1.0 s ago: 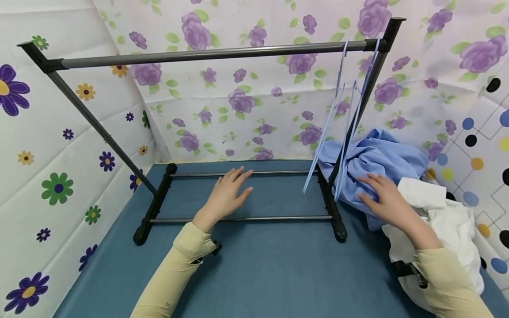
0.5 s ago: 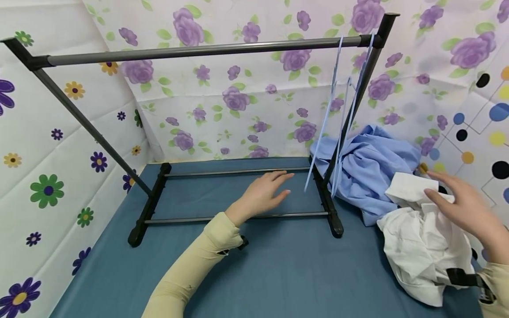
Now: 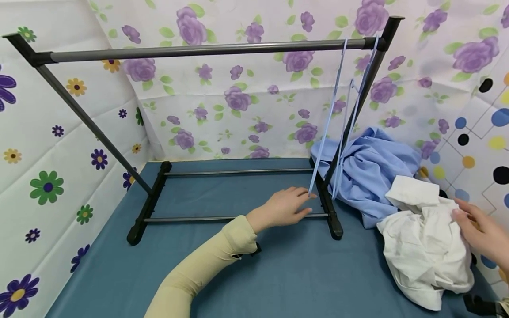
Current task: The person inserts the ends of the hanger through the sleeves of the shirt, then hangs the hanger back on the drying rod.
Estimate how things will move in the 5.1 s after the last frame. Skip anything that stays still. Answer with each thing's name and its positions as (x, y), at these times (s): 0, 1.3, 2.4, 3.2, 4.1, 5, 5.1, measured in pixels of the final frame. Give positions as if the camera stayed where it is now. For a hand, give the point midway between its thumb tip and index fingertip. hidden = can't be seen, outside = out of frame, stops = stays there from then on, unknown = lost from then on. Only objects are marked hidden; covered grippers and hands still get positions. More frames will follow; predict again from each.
white button-up shirt: (424, 246) (434, 245) (430, 254) (413, 257) (392, 243) (327, 232) (321, 231)
left hand: (310, 203) (417, 240) (408, 247) (394, 245) (378, 226) (314, 206) (307, 206)
right hand: (447, 202) (439, 212) (440, 224) (429, 232) (409, 208) (342, 191) (333, 193)

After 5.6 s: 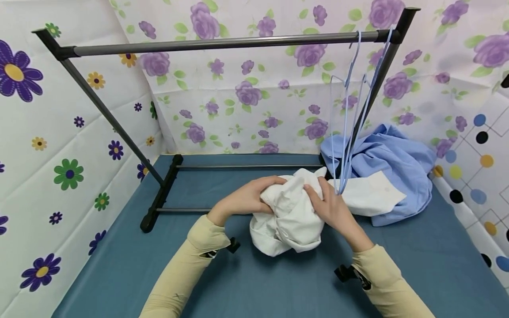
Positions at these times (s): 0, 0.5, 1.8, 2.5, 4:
white button-up shirt: (292, 212) (267, 191) (257, 172) (273, 199) (269, 197)
left hand: (279, 196) (251, 177) (246, 147) (265, 174) (243, 176)
right hand: (306, 187) (282, 165) (282, 144) (284, 175) (278, 193)

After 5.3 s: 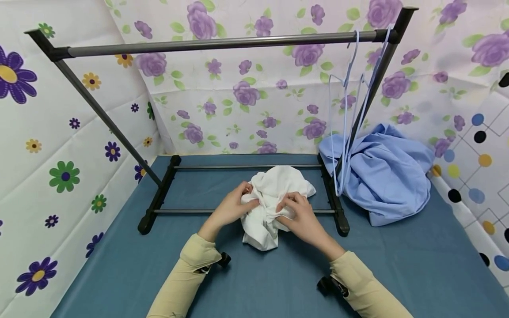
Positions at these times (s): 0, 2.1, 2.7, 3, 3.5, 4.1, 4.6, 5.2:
white button-up shirt: (271, 201) (241, 155) (249, 170) (251, 181) (258, 196) (254, 196) (254, 196) (252, 200)
left hand: (252, 196) (167, 94) (195, 119) (209, 142) (238, 181) (228, 176) (202, 169) (220, 203)
right hand: (273, 214) (299, 128) (299, 140) (293, 154) (285, 182) (287, 175) (282, 170) (274, 200)

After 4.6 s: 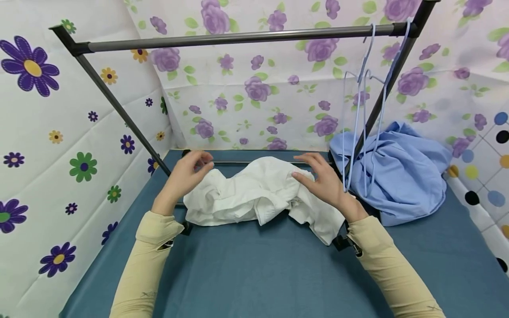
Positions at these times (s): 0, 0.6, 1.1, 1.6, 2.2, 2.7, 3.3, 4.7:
white button-up shirt: (261, 193) (261, 196) (259, 196) (252, 186) (251, 180) (252, 164) (242, 136) (261, 184)
left hand: (213, 164) (229, 198) (223, 197) (202, 168) (189, 142) (176, 104) (147, 55) (205, 130)
right hand: (291, 167) (283, 197) (286, 192) (291, 159) (310, 141) (326, 122) (342, 100) (323, 140)

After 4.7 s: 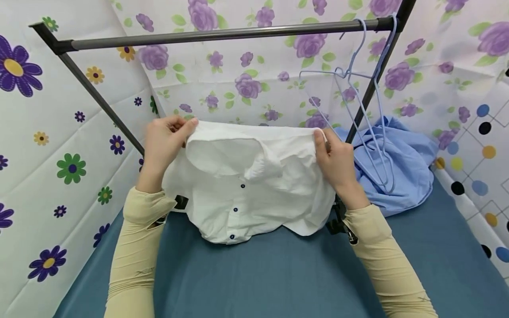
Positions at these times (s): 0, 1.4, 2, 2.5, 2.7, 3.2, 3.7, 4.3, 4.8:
white button-up shirt: (251, 181) (251, 205) (251, 205) (247, 206) (247, 206) (248, 206) (247, 207) (246, 194) (245, 176)
left hand: (194, 128) (217, 175) (223, 185) (226, 186) (224, 184) (224, 184) (221, 179) (209, 153) (198, 119)
right hand: (312, 136) (293, 168) (265, 171) (261, 194) (264, 197) (266, 196) (268, 191) (275, 158) (285, 138)

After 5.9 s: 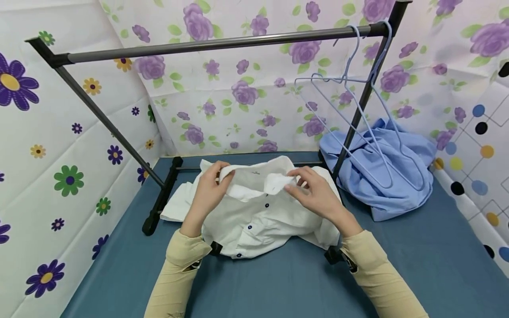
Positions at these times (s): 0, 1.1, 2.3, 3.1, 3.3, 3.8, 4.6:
right hand: (284, 181) (291, 174) (292, 170) (289, 164) (293, 157) (341, 101) (364, 101)

